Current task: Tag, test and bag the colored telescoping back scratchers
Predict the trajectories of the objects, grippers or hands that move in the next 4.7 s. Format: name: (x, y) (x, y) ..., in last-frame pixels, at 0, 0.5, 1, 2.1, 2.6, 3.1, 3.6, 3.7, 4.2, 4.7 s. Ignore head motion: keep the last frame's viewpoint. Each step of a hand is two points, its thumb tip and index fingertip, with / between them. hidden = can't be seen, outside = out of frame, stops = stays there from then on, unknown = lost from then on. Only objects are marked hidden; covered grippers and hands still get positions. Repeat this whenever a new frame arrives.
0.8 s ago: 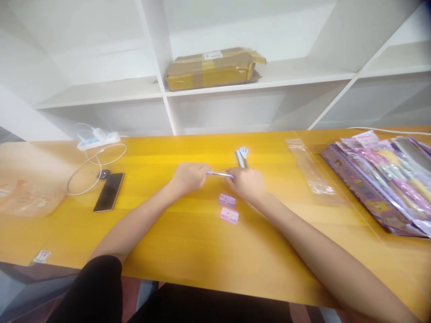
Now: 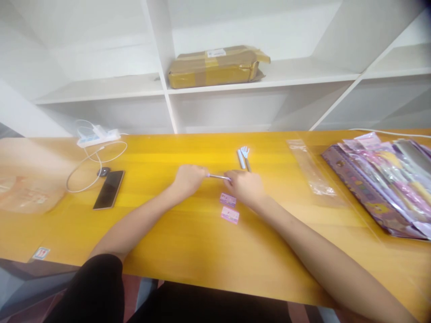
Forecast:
purple telescoping back scratcher: (217, 177) (219, 175) (219, 166) (252, 133) (250, 134) (248, 136) (244, 143) (238, 152) (221, 173) (219, 175)
left hand: (204, 175)/(201, 177) (203, 173)/(201, 176) (192, 161)/(192, 166) (141, 131)/(141, 137) stops
right hand: (227, 177)/(229, 181) (229, 176)/(231, 180) (240, 166)/(242, 170) (353, 125)/(348, 137) (350, 126)/(344, 139) (347, 129)/(341, 140) (306, 138)/(302, 145) (277, 147)/(274, 153) (232, 171)/(231, 175) (229, 174)/(230, 176)

